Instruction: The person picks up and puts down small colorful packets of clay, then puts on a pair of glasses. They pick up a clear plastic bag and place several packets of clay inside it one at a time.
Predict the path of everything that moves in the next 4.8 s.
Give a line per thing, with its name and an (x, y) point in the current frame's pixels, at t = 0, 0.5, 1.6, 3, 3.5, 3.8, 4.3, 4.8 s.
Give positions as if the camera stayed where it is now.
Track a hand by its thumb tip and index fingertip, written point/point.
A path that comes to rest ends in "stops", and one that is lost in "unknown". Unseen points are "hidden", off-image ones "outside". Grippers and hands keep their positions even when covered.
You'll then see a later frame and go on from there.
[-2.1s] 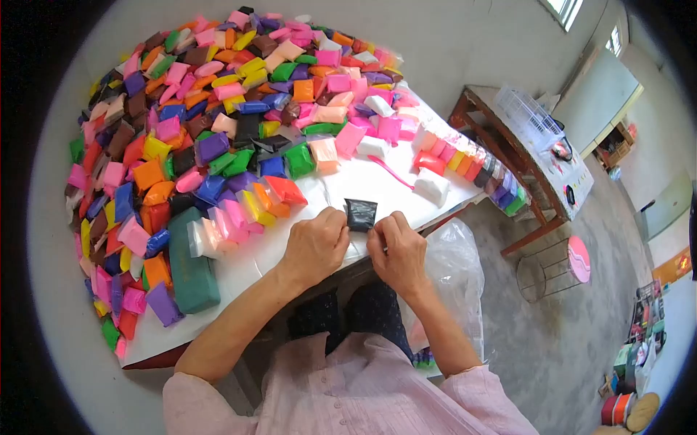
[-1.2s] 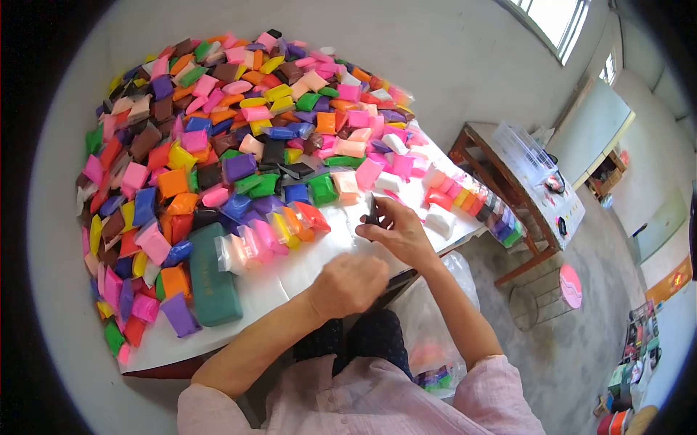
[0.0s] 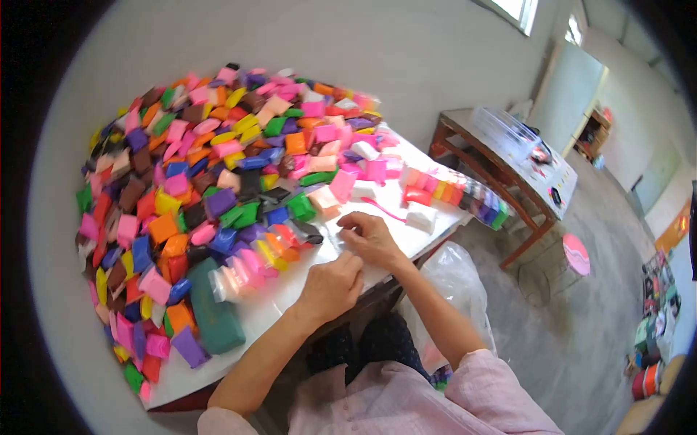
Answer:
brown clay packet: (286, 166) (286, 166) (286, 166) (364, 242) (366, 241) (365, 242) (365, 246) hidden
left hand: (360, 275)/(355, 272) (362, 269)/(359, 265) (365, 269)/(360, 265) (360, 262)/(353, 254) (359, 260)/(355, 256) (359, 261)/(354, 257) (357, 261)/(347, 264) (358, 260)/(350, 262)
right hand: (342, 232)/(341, 224) (342, 233)/(341, 226) (306, 171)/(310, 167) (373, 258)/(377, 246) (374, 259)/(381, 255) (374, 258)/(384, 258) (376, 261)/(384, 260) (377, 263)/(376, 235)

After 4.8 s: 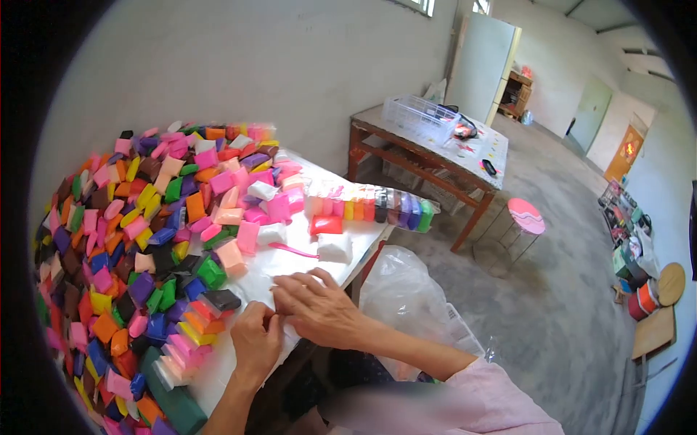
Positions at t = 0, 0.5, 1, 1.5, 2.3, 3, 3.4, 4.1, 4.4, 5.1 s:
brown clay packet: hidden hidden hidden (281, 295) (277, 297) (227, 284) (233, 285) stops
blue clay packet: hidden hidden hidden hidden (241, 205) (241, 205) (241, 205) hidden hidden (252, 247)
left hand: (277, 316)/(270, 321) (274, 316)/(269, 319) (276, 317)/(269, 321) (278, 313)/(273, 316) (255, 322)/(259, 322) (287, 333)/(287, 335) (287, 332)/(287, 334) (284, 330)/(288, 332) (285, 330)/(290, 331) (262, 311)/(258, 303)
right hand: (294, 317)/(280, 291) (283, 324)/(268, 296) (287, 328)/(271, 295) (301, 311)/(304, 306) (272, 308)/(290, 291) (240, 293)/(219, 274) (249, 293)/(234, 268) (248, 198)/(250, 196) (247, 202)/(247, 197) (258, 225)/(263, 224)

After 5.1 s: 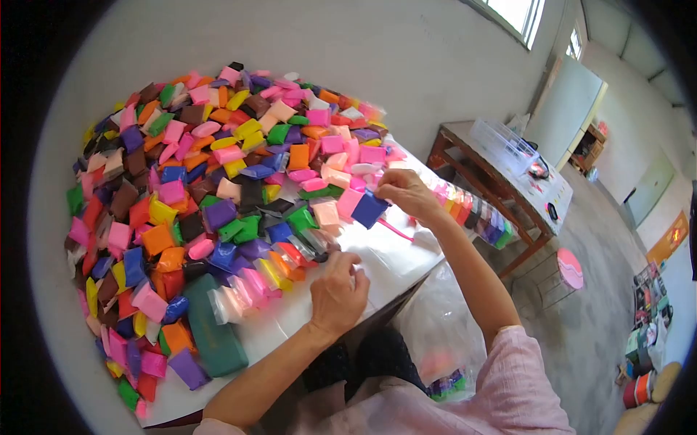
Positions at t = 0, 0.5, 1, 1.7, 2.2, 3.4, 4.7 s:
blue clay packet: (369, 210) (373, 229) stops
purple clay packet: (294, 135) (294, 135) (319, 174) (366, 248) (370, 272) (378, 269) (378, 266)
left hand: (359, 271)/(357, 263) (364, 279)/(362, 276) (370, 282)/(362, 276) (360, 276)/(342, 251) (367, 284)/(357, 275) (370, 287)/(364, 279) (361, 279)/(357, 274)
right hand: (375, 193)/(378, 194) (313, 168)/(317, 165) (268, 147)/(271, 144) (374, 226)/(375, 226) (368, 243)/(370, 239) (386, 291)/(394, 284) (382, 285)/(389, 281)

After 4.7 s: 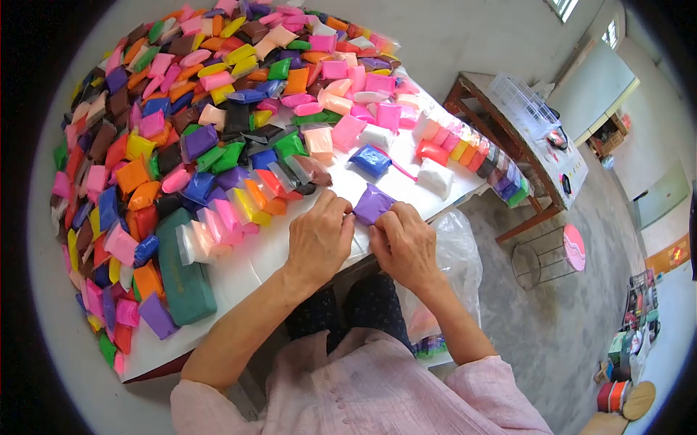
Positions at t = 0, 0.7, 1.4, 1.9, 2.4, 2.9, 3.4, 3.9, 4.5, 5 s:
blue clay packet: (370, 161) (370, 161) (370, 161) (370, 161) (370, 161) hidden hidden hidden (366, 183) (364, 197)
purple clay packet: (372, 204) (370, 206) (375, 208) (378, 212) (379, 212) (362, 169) (317, 154) (321, 162) stops
left hand: (350, 218)/(346, 212) (346, 218)/(343, 215) (358, 225)/(353, 220) (358, 227)/(352, 224) (361, 229)/(355, 227) (341, 223)/(343, 223) (348, 225)/(347, 225) (347, 221)/(345, 220) (352, 221)/(350, 210) (353, 215)/(345, 211)
right hand: (375, 228)/(383, 224) (377, 229)/(384, 226) (386, 232)/(395, 229) (388, 238)/(395, 222) (391, 209)/(408, 195) (365, 185)/(363, 148) (326, 168)/(311, 142) (344, 161)/(322, 128) (362, 201)/(376, 173) (373, 215)/(386, 209)

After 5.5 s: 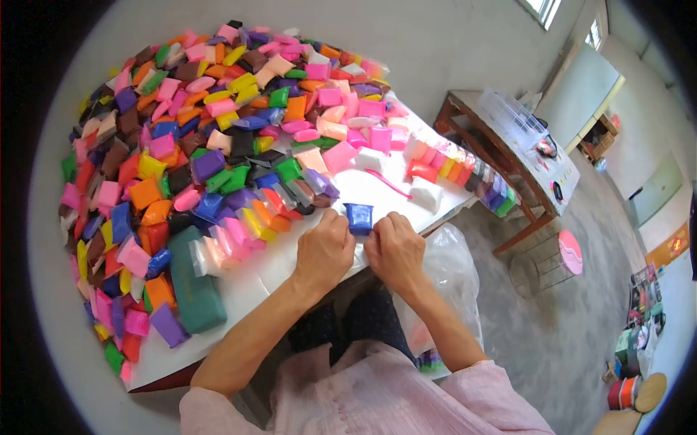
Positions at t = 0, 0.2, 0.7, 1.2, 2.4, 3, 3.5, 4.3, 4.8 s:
blue clay packet: (358, 217) (362, 213) (370, 177) (330, 175) stops
green clay packet: hidden hidden hidden hidden (305, 134) (361, 216) (367, 218) (364, 224) (369, 227)
left hand: (346, 231)/(341, 231) (350, 232)/(346, 231) (362, 237)/(358, 233) (364, 242)/(359, 240) (366, 245)/(360, 243) (361, 239)/(350, 226) (360, 239)/(353, 240) (356, 236)/(353, 233) (354, 236)/(352, 233)
right hand: (369, 234)/(377, 232) (377, 229)/(390, 224) (368, 195)/(374, 170) (344, 186)/(330, 163) (316, 138)/(307, 128) (371, 220)/(378, 215) (379, 238)/(388, 239) (372, 250)/(365, 220) (382, 246)/(380, 216)

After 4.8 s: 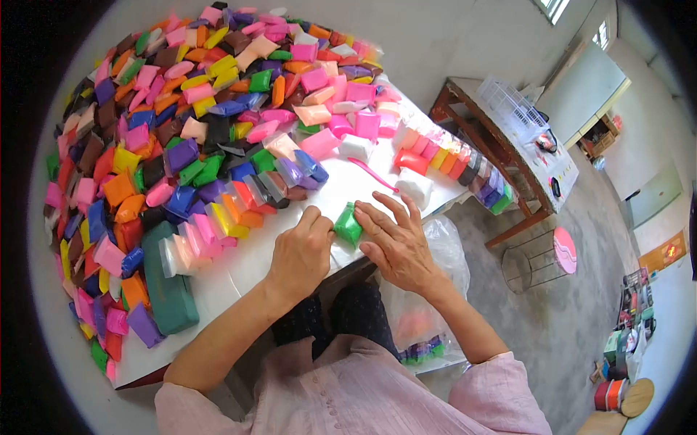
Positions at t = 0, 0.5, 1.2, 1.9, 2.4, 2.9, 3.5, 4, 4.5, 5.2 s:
green clay packet: (347, 225) (347, 224) (346, 225) (346, 220) (344, 214) (345, 205) (321, 153) stops
left hand: (331, 234)/(329, 231) (329, 234)/(325, 231) (327, 234)/(326, 230) (326, 233)/(325, 229) (324, 239)/(324, 233) (333, 250)/(333, 242) (341, 245)/(333, 245) (343, 244)/(334, 241) (347, 277)/(345, 262) (304, 399)/(304, 399)
right hand: (362, 246)/(359, 213) (354, 253)/(344, 225) (367, 247)/(361, 212) (357, 245)/(363, 240) (357, 236)/(369, 238) (332, 220)/(366, 211) (331, 172)/(323, 146) (341, 183)/(340, 149) (369, 281)/(357, 256) (322, 359)/(325, 353)

